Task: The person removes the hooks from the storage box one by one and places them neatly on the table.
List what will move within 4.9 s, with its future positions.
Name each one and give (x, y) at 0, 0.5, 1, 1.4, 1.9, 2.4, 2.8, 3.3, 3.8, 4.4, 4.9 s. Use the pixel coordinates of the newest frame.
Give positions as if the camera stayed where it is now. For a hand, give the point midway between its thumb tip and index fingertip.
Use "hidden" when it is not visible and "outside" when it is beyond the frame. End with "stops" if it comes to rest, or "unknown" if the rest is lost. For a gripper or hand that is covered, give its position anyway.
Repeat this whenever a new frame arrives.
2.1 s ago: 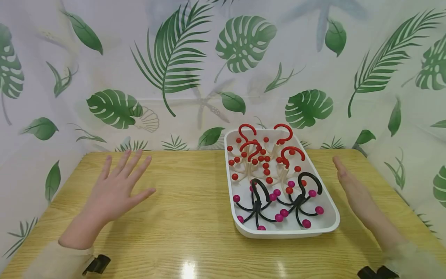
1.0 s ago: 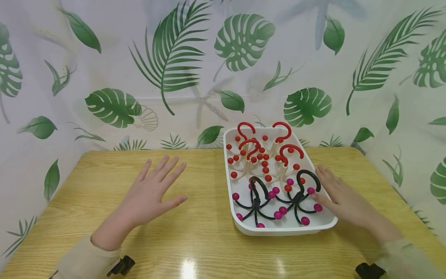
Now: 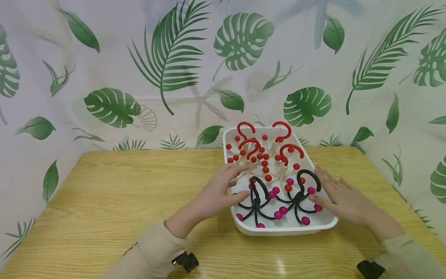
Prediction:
black multi-arm hook with pink tips: (256, 203) (256, 203) (256, 203) (258, 197) (239, 183) (199, 167) (189, 164) (179, 158) (175, 155) stops
left hand: (255, 177) (264, 181) (263, 183) (264, 173) (245, 158) (205, 145) (193, 145) (183, 140) (181, 139) (177, 139) (185, 129)

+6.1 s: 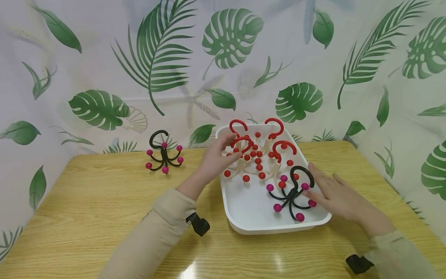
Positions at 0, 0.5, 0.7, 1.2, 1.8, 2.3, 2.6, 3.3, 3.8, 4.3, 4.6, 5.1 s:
red and beige multi-arm hook: (241, 160) (241, 160) (241, 160) (242, 164) (244, 163) (229, 155) (211, 150) (199, 150) (196, 152) (196, 156) stops
left hand: (245, 144) (243, 144) (243, 144) (246, 148) (246, 144) (236, 132) (221, 126) (206, 128) (200, 130) (201, 134) (200, 136) (204, 135)
right hand: (306, 174) (310, 179) (312, 186) (313, 191) stops

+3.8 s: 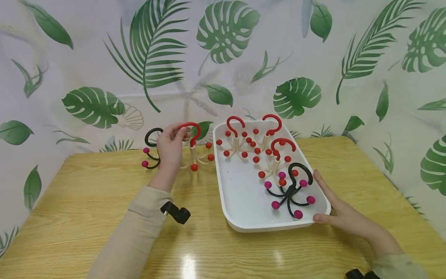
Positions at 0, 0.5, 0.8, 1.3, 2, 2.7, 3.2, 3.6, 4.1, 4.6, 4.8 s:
black multi-arm hook with pink tips: (291, 191) (291, 191) (291, 191) (291, 191) (291, 191) (291, 191) (291, 191) (291, 192) (292, 193) (292, 184) (287, 181)
left hand: (197, 126) (198, 131) (197, 134) (200, 132) (263, 149) (291, 164) (295, 168) (297, 173) (297, 176) (297, 163) (291, 158)

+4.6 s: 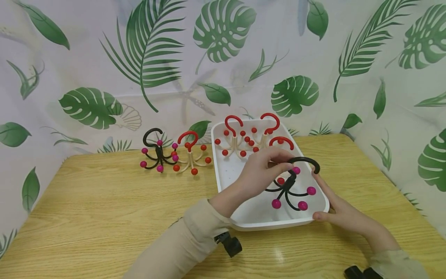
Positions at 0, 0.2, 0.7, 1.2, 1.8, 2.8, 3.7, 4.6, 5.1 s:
black multi-arm hook with pink tips: (290, 182) (285, 179) (243, 171) (194, 165) (165, 171) (159, 175) stops
left hand: (294, 161) (289, 156) (245, 149) (194, 146) (166, 152) (161, 158) (159, 159) (163, 148) (181, 135)

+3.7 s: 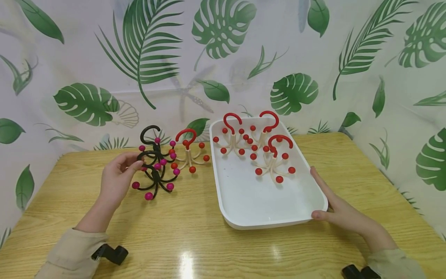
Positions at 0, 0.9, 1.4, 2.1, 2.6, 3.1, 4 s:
left hand: (157, 157) (160, 146) (179, 133) (238, 128) (270, 128) (279, 135) (283, 148)

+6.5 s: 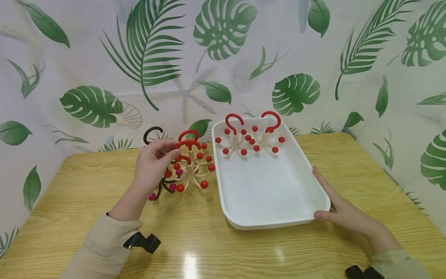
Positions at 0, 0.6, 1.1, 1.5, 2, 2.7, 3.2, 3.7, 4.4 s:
red and beige multi-arm hook: (190, 167) (190, 173) (191, 178) stops
left hand: (191, 147) (192, 152) (194, 158) (192, 159) (191, 159) (192, 156) (221, 137) (246, 123) (240, 124)

